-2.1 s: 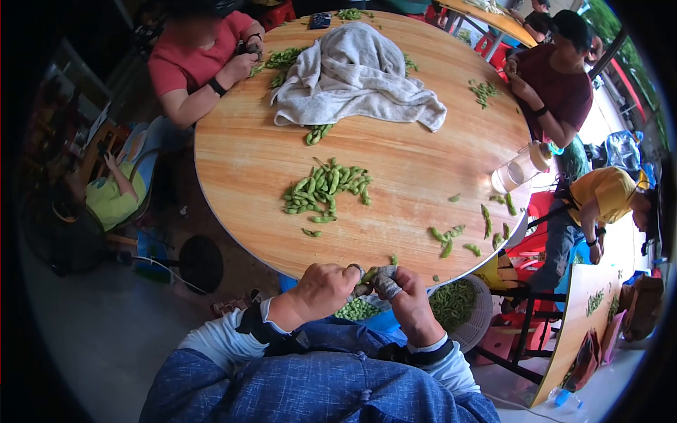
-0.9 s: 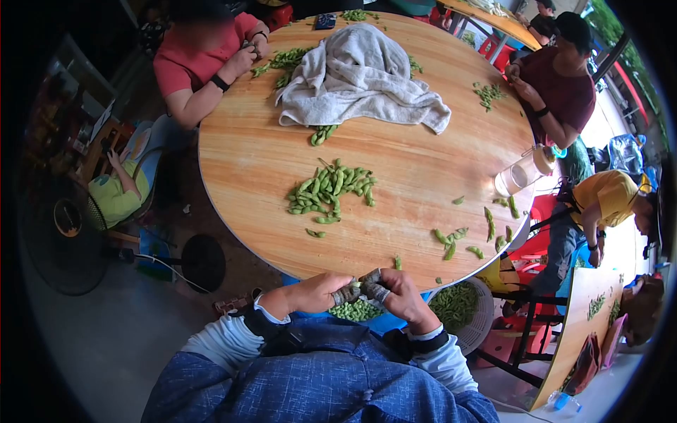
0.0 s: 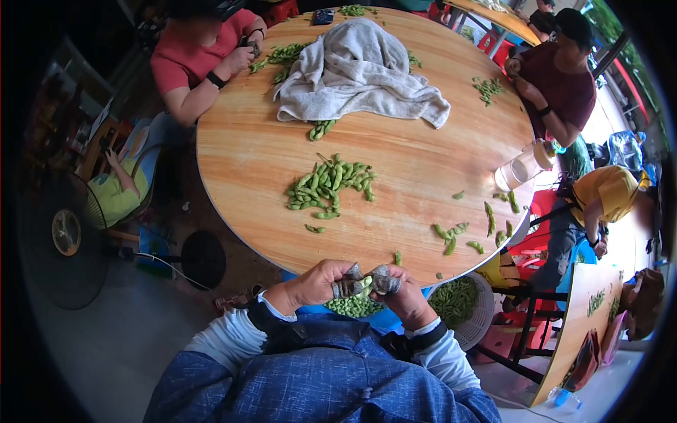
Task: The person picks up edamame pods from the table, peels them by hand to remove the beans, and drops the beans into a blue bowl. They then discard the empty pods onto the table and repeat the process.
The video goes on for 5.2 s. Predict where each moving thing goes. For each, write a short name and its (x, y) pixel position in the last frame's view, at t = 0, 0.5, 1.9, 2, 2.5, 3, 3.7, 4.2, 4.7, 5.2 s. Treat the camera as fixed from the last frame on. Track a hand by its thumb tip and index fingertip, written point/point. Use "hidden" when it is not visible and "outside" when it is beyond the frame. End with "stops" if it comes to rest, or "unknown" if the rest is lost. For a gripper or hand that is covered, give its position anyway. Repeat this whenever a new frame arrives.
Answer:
green edamame pod: (365, 282) (357, 277) (365, 274) (365, 275) (368, 275) (365, 269) (371, 269) (400, 228) stops
short green edamame pod: (314, 228) (314, 228) (314, 228) (314, 228) (314, 228) (314, 228) (314, 228) (319, 229) (362, 250) (372, 263)
left hand: (360, 290)/(361, 289) (355, 271)/(360, 278) (356, 274)/(360, 277) (359, 271)/(361, 276) (364, 271)/(364, 275) (349, 265)/(352, 260) (344, 291)/(350, 287) (327, 235)/(320, 223) (356, 260)/(355, 246) (365, 276)/(366, 260)
right hand: (380, 279)/(371, 280) (371, 283)/(369, 283) (378, 279)/(372, 278) (380, 275)/(372, 275) (384, 274)/(375, 274) (380, 271)/(373, 271) (383, 272)/(380, 269) (411, 265)/(411, 260) (375, 261)/(366, 260) (377, 273)/(371, 272)

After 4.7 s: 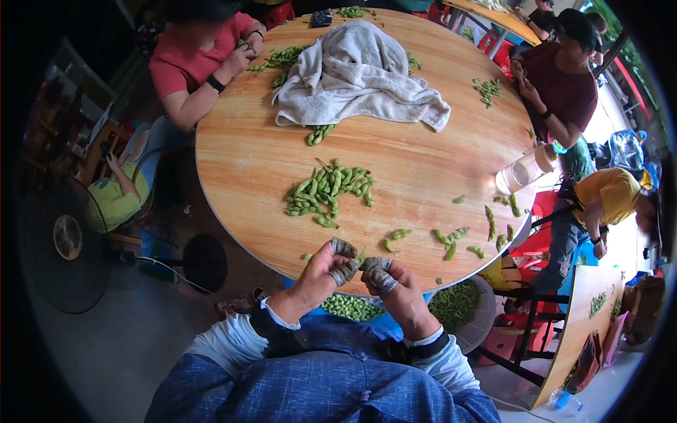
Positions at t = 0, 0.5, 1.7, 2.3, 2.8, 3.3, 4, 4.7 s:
short green edamame pod: (360, 259) (369, 272) (367, 276) (412, 245) stops
green edamame pod: (326, 222) (326, 222) (326, 222) (326, 222) (321, 220) (367, 269) (377, 267) (378, 270)
small green bean: (306, 256) (306, 256) (306, 256) (304, 259) (322, 281) stops
left hand: (354, 267)/(353, 254) (363, 284)/(364, 268) (357, 287)/(360, 286) (306, 257)/(303, 249) (319, 225)/(318, 219) (363, 267)/(360, 264) (364, 274)/(362, 273) (365, 276)/(363, 277)
right hand: (373, 269)/(365, 268) (374, 281)/(369, 280) (370, 287)/(367, 283) (427, 254)/(424, 250) (410, 269)/(408, 262) (379, 267)/(372, 259) (381, 277)/(374, 273) (378, 278)/(374, 277)

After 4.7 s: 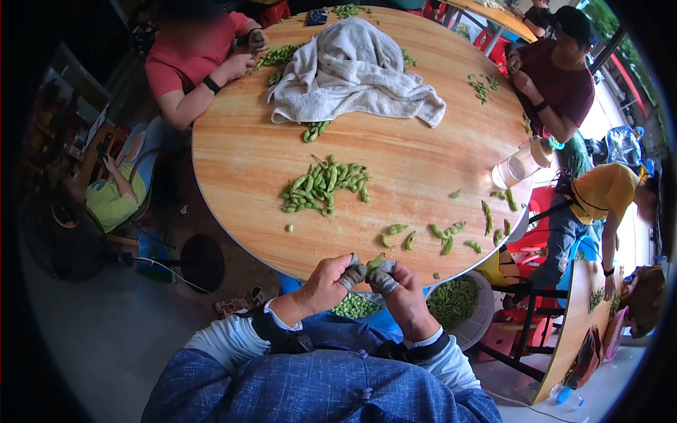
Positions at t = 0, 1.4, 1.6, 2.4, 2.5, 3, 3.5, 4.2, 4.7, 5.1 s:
green edamame pod: (374, 263) (386, 250) (411, 232) hidden hidden hidden hidden hidden hidden hidden
long green edamame pod: hidden hidden hidden hidden hidden (333, 204) (341, 223) (344, 231) (362, 264) (372, 261)
left hand: (362, 271)/(360, 271) (313, 252)/(318, 246) (288, 233)/(287, 225) (326, 213)/(323, 209) (330, 215)/(325, 210) (340, 208)/(330, 207) (333, 230)/(333, 222) (342, 234)/(337, 228) (354, 257)/(358, 259) (361, 272)/(363, 275)
right hand: (375, 272)/(370, 272) (391, 254)/(389, 250) (423, 247)/(422, 240) (425, 243)/(423, 235) (417, 254)/(415, 246) (388, 259)/(385, 253) (382, 256)/(381, 244) (380, 265)/(379, 251) (378, 261)/(372, 253) (383, 268)/(376, 262)

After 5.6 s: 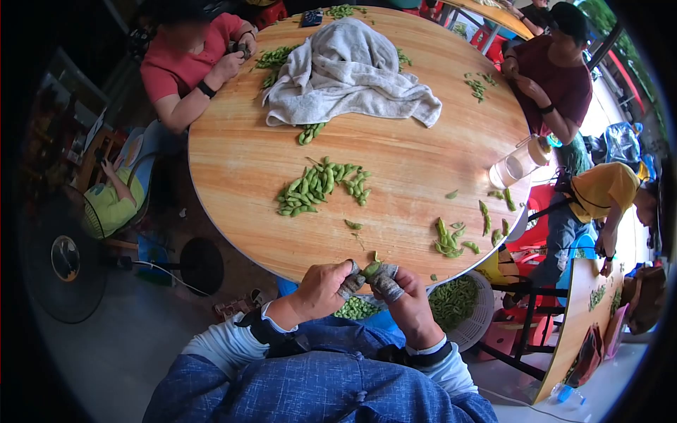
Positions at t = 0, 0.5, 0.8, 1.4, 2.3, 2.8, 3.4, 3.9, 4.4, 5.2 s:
left hand: (357, 279)/(352, 277) (361, 283)/(359, 280) (356, 281)/(351, 274) (359, 276)/(352, 267) (351, 273)/(360, 273) (358, 276)/(355, 279) (358, 281)/(352, 280) (354, 279)/(356, 279) (356, 274)/(357, 281) (344, 285)/(344, 274)
right hand: (378, 277)/(369, 274) (376, 273)/(371, 269) (373, 277)/(368, 274) (373, 272)/(368, 269) (370, 278)/(367, 275) (377, 276)/(370, 274) (370, 278)/(366, 275) (366, 281)/(363, 275) (371, 281)/(365, 274) (364, 279)/(362, 275)

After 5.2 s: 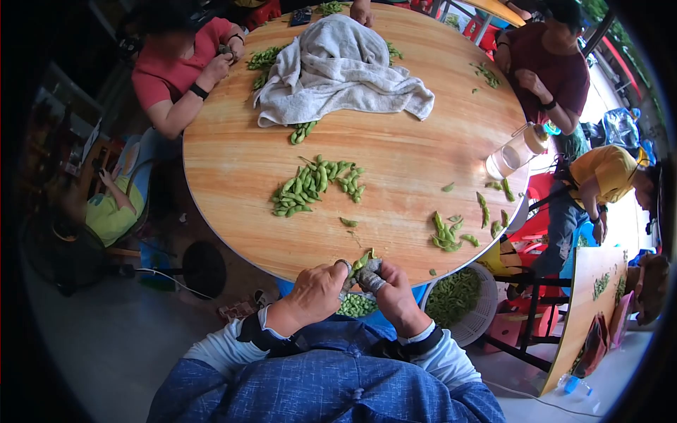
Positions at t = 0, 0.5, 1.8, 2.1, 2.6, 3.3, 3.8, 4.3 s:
long green edamame pod: (361, 261) (355, 269) (389, 251) (434, 238) hidden hidden hidden hidden
small green edamame pod: (348, 222) (348, 222) (348, 222) (348, 222) (353, 223) (370, 262) (359, 269) (358, 276)
left hand: (340, 284)/(340, 273) (345, 273)/(350, 278) (345, 294)/(350, 292) (340, 244)/(339, 236) (350, 223)/(350, 216) (361, 269)/(357, 254) (349, 276)/(352, 264) (352, 283)/(352, 283)
right hand: (359, 277)/(358, 273) (359, 280)/(358, 274) (402, 254)/(398, 250) (434, 244)/(429, 238) (380, 254)/(375, 248) (375, 269)/(368, 268) (368, 270)/(365, 266) (366, 278)/(362, 271)

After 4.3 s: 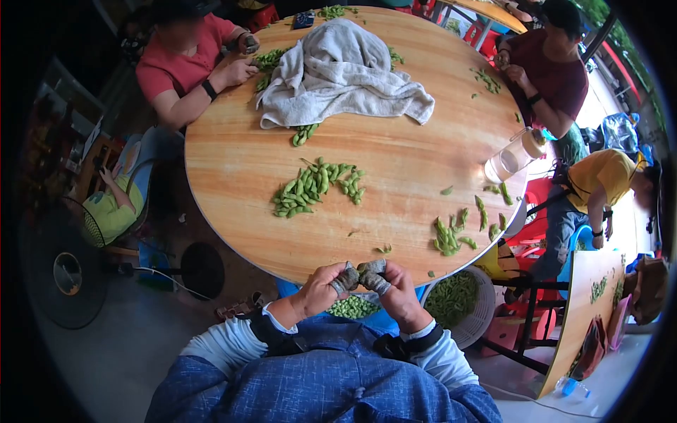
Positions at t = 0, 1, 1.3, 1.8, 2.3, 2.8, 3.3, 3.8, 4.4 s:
plump green edamame pod: hidden hidden (321, 168) (358, 258) (363, 265) (360, 272) stops
left hand: (352, 282)/(352, 283) (327, 173)/(318, 163) (323, 176)/(318, 169) (349, 266)/(355, 261) (356, 281)/(353, 278) (342, 289)/(342, 278) (338, 287)/(342, 278) (338, 288)/(341, 283) (348, 280)/(349, 291)
right hand: (366, 278)/(362, 271) (394, 261)/(396, 251) (365, 269)/(366, 255) (367, 261)/(362, 248) (375, 272)/(369, 264) (369, 278)/(361, 276) (369, 285)/(363, 283) (369, 284)/(362, 281) (366, 282)/(361, 275)

